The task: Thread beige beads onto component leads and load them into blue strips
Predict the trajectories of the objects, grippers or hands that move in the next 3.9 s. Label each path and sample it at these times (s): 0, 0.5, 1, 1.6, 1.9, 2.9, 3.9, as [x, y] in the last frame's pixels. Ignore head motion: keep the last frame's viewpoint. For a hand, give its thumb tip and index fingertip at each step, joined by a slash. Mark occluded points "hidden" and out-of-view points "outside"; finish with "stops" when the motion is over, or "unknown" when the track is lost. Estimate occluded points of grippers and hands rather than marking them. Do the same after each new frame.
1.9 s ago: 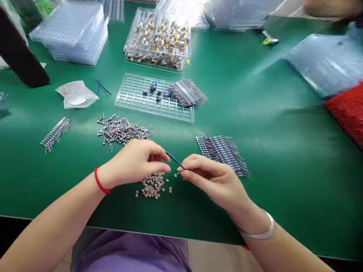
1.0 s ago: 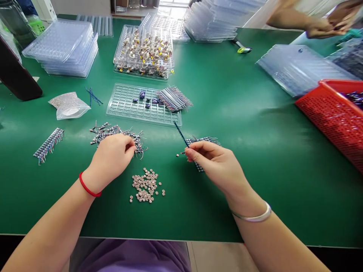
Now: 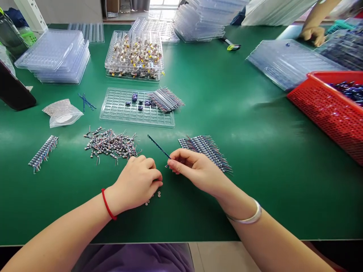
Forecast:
thin blue strip: [160, 148] [155, 156] [151, 166] [145, 165] [144, 163] [142, 168] [141, 179]
left hand: [160, 183]/[157, 183] [155, 172]/[152, 174] [140, 164]/[141, 169] [133, 151]/[136, 153] stops
right hand: [167, 162]/[171, 166] [164, 168]/[169, 173] [161, 175]/[167, 182] [160, 174]/[165, 181] [159, 174]/[164, 181] [159, 175]/[164, 181] [158, 178]/[159, 186]

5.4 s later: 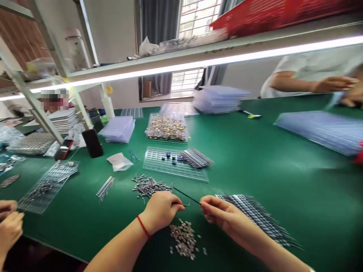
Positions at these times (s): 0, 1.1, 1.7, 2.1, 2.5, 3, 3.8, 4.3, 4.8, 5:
thin blue strip: [187, 196] [140, 155] stops
blue strip of wired components: [228, 200] [232, 207] [221, 217] [193, 212] [196, 211] [192, 209] [209, 221] [222, 228] [220, 231] [223, 232]
left hand: [184, 207]/[185, 209] [164, 181]/[167, 180] [192, 214]/[189, 207] [189, 215]/[182, 208] [190, 204]/[180, 202] [183, 195]/[179, 197] [188, 203]/[188, 208] [175, 205]/[178, 209] [182, 203]/[181, 205] [192, 223]/[190, 219]
right hand: [203, 202]/[203, 206] [226, 199]/[220, 189] [200, 216]/[201, 210] unknown

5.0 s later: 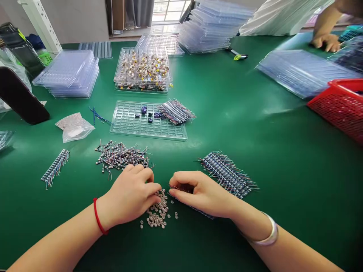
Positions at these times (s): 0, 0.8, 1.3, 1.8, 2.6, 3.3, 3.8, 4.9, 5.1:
blue strip of wired components: [191, 199] [189, 198] [189, 199] [189, 200] [183, 194] [179, 192] [183, 208] [190, 198] [187, 197]
left hand: [160, 195]/[157, 190] [165, 204]/[161, 194] [166, 205]/[160, 196] [166, 205]/[159, 196] [166, 205]/[158, 197] [163, 201]/[157, 195] [161, 191]/[165, 195] [152, 187]/[154, 190] [157, 189]/[156, 192]
right hand: [170, 191]/[177, 196] [171, 187]/[177, 194] [170, 187]/[176, 194] [169, 188]/[176, 195] [170, 190]/[175, 199] [169, 190]/[174, 200] [168, 195]/[171, 196] [172, 183]/[177, 190] [169, 184]/[175, 191]

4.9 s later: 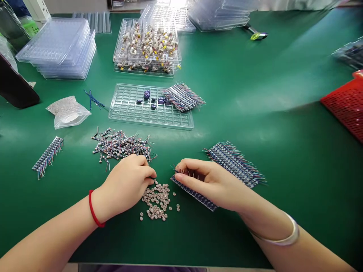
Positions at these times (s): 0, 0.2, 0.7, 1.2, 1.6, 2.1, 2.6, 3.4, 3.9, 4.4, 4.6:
blue strip of wired components: [194, 190] [190, 189] [184, 186] [185, 181] [186, 181] [180, 181] [179, 181] [175, 176] [176, 178] stops
left hand: [151, 178]/[154, 181] [157, 181]/[155, 183] [156, 185]/[155, 185] [157, 183]/[156, 186] [158, 186]/[152, 185] [154, 184]/[153, 184] [154, 183]/[153, 184] [141, 161]/[141, 165] stops
right hand: [175, 174]/[179, 182] [171, 175]/[176, 183] [166, 177]/[172, 185] [168, 181]/[174, 188] [168, 178]/[175, 185] [164, 183]/[172, 190] [163, 182]/[170, 189] [163, 181]/[171, 185] [164, 181]/[173, 187] stops

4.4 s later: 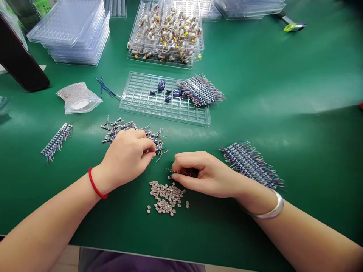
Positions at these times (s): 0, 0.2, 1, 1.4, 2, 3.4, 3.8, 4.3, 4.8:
blue strip of wired components: [188, 173] [188, 174] [186, 181] [185, 183] [196, 193] [211, 189] [213, 189] [215, 190] [216, 192]
left hand: [152, 152]/[151, 157] [152, 152]/[151, 157] [154, 152]/[152, 158] [154, 152]/[153, 158] [175, 185]/[174, 185] [168, 172]/[168, 177] [167, 170]/[166, 175] [166, 168]/[166, 173] [166, 167]/[165, 173]
right hand: [175, 175]/[184, 182] [175, 175]/[185, 183] [175, 179]/[183, 190] [174, 180]/[182, 193] [179, 182]/[180, 179] [194, 187]/[201, 195] [195, 186]/[200, 194] [196, 189]/[203, 198] [196, 191]/[204, 200]

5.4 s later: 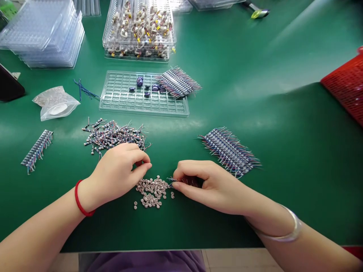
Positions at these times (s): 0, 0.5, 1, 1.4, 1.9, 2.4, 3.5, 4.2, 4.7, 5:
blue strip of wired components: [191, 181] [192, 184] [189, 188] [187, 192] [183, 198] [181, 188] [230, 182] [228, 178] [191, 185] [190, 182]
left hand: [148, 163]/[147, 169] [148, 164]/[147, 169] [148, 163]/[148, 169] [149, 165]/[149, 170] [168, 192]/[166, 195] [164, 172]/[160, 176] [129, 122]/[122, 111] [147, 135]/[146, 126] [147, 175]/[148, 177] [149, 177]/[147, 180]
right hand: [175, 183]/[182, 190] [176, 183]/[183, 193] [175, 187]/[176, 200] [174, 187]/[173, 198] [170, 192]/[174, 194] [167, 180]/[169, 179] [218, 167]/[216, 172] [215, 169]/[206, 171] [174, 181]/[179, 188] [174, 183]/[176, 189]

